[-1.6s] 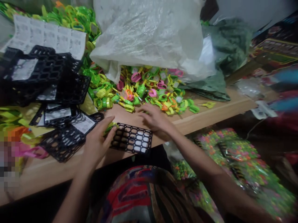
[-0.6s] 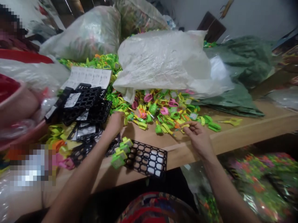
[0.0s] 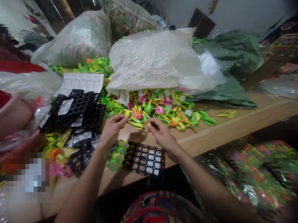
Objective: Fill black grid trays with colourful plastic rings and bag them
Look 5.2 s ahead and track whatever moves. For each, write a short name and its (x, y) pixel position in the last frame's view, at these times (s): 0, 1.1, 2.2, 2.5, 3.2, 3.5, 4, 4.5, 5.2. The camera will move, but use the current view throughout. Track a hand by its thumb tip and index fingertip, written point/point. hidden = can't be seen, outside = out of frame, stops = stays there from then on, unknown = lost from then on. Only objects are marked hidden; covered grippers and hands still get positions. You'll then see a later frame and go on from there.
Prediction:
yellow plastic ring: (148, 122) (129, 128) (122, 143) (121, 141) (121, 141) (121, 140) hidden hidden hidden
yellow plastic ring: hidden hidden (163, 123) (163, 131) (134, 156) (129, 163) (122, 169) stops
left hand: (129, 117)/(127, 119) (128, 133)/(128, 132) (125, 151)/(124, 135) (124, 151)/(118, 133) (121, 154)/(118, 141) (120, 156)/(118, 143) (123, 152)/(117, 140) (123, 153)/(117, 141) (122, 156)/(117, 143)
right hand: (148, 127)/(146, 124) (131, 139)/(131, 138) (148, 134)/(147, 133) (166, 135)/(167, 135) (134, 165)/(132, 166) (136, 169)/(130, 170) (163, 132)/(158, 129) (164, 135)/(160, 133) (173, 129)/(168, 127)

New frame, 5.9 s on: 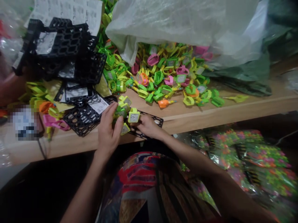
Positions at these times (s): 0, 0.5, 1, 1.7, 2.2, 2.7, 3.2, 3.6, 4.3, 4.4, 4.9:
orange plastic ring: (163, 103) (163, 103) (151, 99) (143, 107) (136, 114) (136, 114) hidden hidden hidden hidden (131, 114)
green plastic ring: hidden hidden hidden hidden (161, 89) (135, 110) hidden hidden hidden hidden hidden
yellow plastic ring: hidden hidden hidden hidden hidden (172, 91) (172, 92) (172, 92) (140, 103) (137, 106) (135, 100)
green plastic ring: hidden hidden hidden hidden hidden hidden hidden hidden (156, 102) (156, 102) (172, 103)
left hand: (122, 119)/(119, 104) (130, 116)/(131, 109) (126, 113)/(126, 99) (134, 107)/(131, 99) (132, 107)/(130, 94) (133, 107)/(131, 92) (138, 107)/(137, 100) (137, 104)/(133, 89) (139, 105)/(136, 88) (141, 108)/(139, 90) (126, 105)/(124, 90)
right hand: (133, 123)/(129, 123) (146, 113)/(141, 114) (152, 111)/(149, 110) (141, 114)/(135, 114) (166, 96)/(162, 93) (139, 116)/(133, 115) (163, 98)/(161, 97) (166, 103)/(167, 99) (142, 112)/(135, 108) (140, 113)/(133, 110) (157, 115)/(158, 117)

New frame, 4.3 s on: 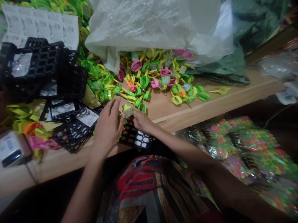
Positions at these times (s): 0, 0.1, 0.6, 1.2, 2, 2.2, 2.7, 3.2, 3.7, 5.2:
black grid tray: (133, 133) (133, 135) (131, 132) (129, 132) (128, 128) (129, 130) (128, 132) (131, 128) (131, 129) (127, 130)
yellow plastic ring: (128, 111) (126, 114) (116, 114) hidden hidden hidden hidden hidden hidden hidden
green plastic ring: (143, 108) (143, 108) (159, 107) (142, 109) hidden hidden hidden hidden hidden hidden
green plastic ring: hidden hidden hidden hidden (133, 103) (136, 103) (132, 117) (125, 131) hidden hidden
left hand: (126, 115)/(121, 98) (129, 116)/(125, 100) (112, 117)/(109, 102) (119, 124)/(117, 109) (128, 124)/(124, 110) (123, 122)/(122, 108) (117, 121)/(116, 106) (124, 123)/(121, 108) (121, 121)/(121, 108) (123, 117)/(122, 107)
right hand: (133, 118)/(126, 116) (132, 120)/(125, 117) (148, 120)/(149, 120) (144, 121)/(145, 114) unknown

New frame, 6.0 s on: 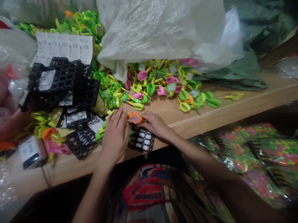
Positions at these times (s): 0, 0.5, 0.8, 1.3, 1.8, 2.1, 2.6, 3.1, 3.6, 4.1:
orange plastic ring: (135, 118) (137, 120) (132, 126) hidden hidden hidden hidden hidden (127, 119) hidden
yellow plastic ring: (138, 106) (138, 106) (138, 106) (136, 107) (143, 122) (139, 106) (135, 119) hidden hidden hidden
green plastic ring: hidden hidden hidden hidden hidden hidden hidden hidden (145, 115) (146, 121)
left hand: (127, 124)/(128, 112) (126, 125)/(127, 111) (130, 122)/(128, 109) (131, 121)/(132, 116) (131, 121)/(132, 111) (132, 121)/(130, 109) (136, 124)/(136, 109) (133, 117)/(135, 107) (117, 126)/(118, 112) (127, 134)/(128, 118)
right hand: (140, 124)/(137, 122) (137, 127)/(133, 127) (138, 130)/(130, 129) (142, 111)/(139, 108) (148, 113)/(142, 116) (143, 117)/(140, 117) (137, 125)/(133, 127) (151, 104)/(150, 98) (154, 106)/(150, 107) (147, 129)/(146, 128)

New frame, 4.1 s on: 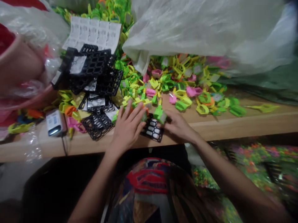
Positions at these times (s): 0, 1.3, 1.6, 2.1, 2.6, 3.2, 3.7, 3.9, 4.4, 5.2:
black grid tray: (146, 126) (150, 125) (150, 124) (152, 124) (152, 125) (150, 124) (153, 126) (154, 125) (150, 124) (149, 126)
pink plastic ring: (173, 98) (173, 98) (173, 98) (171, 96) (154, 127) (155, 126) (161, 124) (162, 123) hidden hidden
green plastic ring: hidden (183, 109) (176, 121) (176, 121) (176, 121) (173, 120) (153, 117) (151, 119) hidden hidden
green plastic ring: hidden (160, 110) (160, 110) (160, 110) (160, 110) (160, 110) (160, 110) (160, 110) (159, 109) (151, 116)
left hand: (143, 123)/(145, 108) (148, 121)/(151, 110) (147, 121)/(151, 110) (149, 133)/(149, 120) (150, 137)/(147, 123) (149, 122)/(149, 111) (150, 123)/(144, 102) (154, 123)/(148, 100) (152, 119)/(150, 104) (158, 115)/(157, 99)
right hand: (161, 123)/(159, 122) (178, 112)/(175, 110) (177, 106)/(173, 106) (170, 101)/(166, 100) (156, 131)/(148, 130) (174, 112)/(167, 113) (155, 124)/(151, 125) (156, 126)/(151, 127) (166, 104)/(159, 104) (156, 122)/(152, 122)

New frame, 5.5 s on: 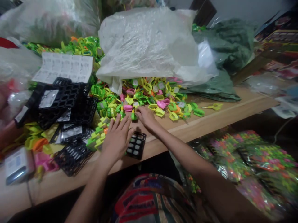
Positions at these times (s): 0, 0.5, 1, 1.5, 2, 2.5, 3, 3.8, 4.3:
yellow plastic ring: (136, 105) (141, 120) (133, 129) (135, 129) (133, 122) hidden hidden hidden hidden
green plastic ring: (134, 116) (134, 116) (134, 116) (134, 116) (146, 129) (133, 142) hidden hidden hidden
yellow plastic ring: (153, 107) (153, 107) (153, 107) (153, 107) (153, 107) (153, 107) (153, 107) (148, 113) (137, 135)
yellow plastic ring: (160, 112) (160, 112) (160, 112) (160, 112) (160, 112) (160, 112) (160, 112) (152, 124) (151, 125)
right hand: (136, 114)/(136, 114) (138, 127)/(137, 125) (136, 136)/(130, 132) (137, 122)/(131, 121) (147, 134)/(145, 133) (139, 149)/(136, 149) (149, 127)/(144, 125) (153, 118)/(152, 114) (138, 144)/(134, 143)

